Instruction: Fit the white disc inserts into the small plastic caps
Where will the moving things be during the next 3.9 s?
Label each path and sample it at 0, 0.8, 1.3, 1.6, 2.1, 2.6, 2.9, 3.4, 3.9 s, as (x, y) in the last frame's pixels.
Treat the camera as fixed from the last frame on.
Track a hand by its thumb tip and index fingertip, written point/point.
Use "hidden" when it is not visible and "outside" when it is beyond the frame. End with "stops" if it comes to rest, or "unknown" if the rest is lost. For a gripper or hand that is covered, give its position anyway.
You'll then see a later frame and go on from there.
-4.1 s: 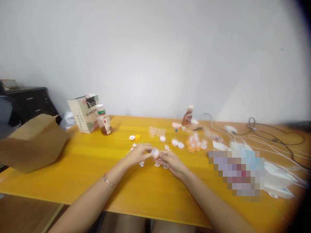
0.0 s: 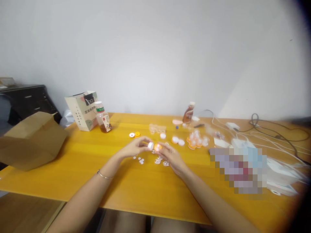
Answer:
round white plastic cap: (151, 146) (154, 149) (155, 153) (153, 151) (152, 163) stops
bunch of white perforated discs: hidden hidden hidden hidden (176, 163) (176, 163) (176, 163) (175, 162) (166, 154)
left hand: (151, 149)/(153, 143) (153, 152)/(157, 149) (153, 153)/(157, 152) (154, 155)/(158, 151) (151, 168)/(157, 162) (152, 153)/(155, 149) (153, 155)/(158, 153) (153, 153)/(156, 154) (153, 152)/(154, 153)
right hand: (159, 148)/(158, 142) (156, 153)/(154, 146) (156, 155)/(154, 149) (156, 154)/(155, 149) (170, 143)/(173, 145) (172, 146)/(172, 147) (168, 148)/(167, 145) (176, 163)/(179, 157) (168, 154)/(168, 152)

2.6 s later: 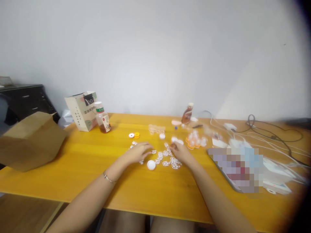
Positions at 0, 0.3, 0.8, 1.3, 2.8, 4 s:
bunch of white perforated discs: (175, 163) (175, 163) (175, 162) (166, 155) hidden hidden
left hand: (152, 153)/(155, 149) (153, 155)/(157, 154) (153, 154)/(155, 154) (153, 152)/(153, 154) (156, 148)/(157, 146) (157, 149)/(157, 148)
right hand: (171, 147)/(171, 147) (167, 148)/(166, 146) (175, 163)/(178, 157) (168, 154)/(168, 153) (158, 150)/(159, 147) (157, 151)/(158, 151)

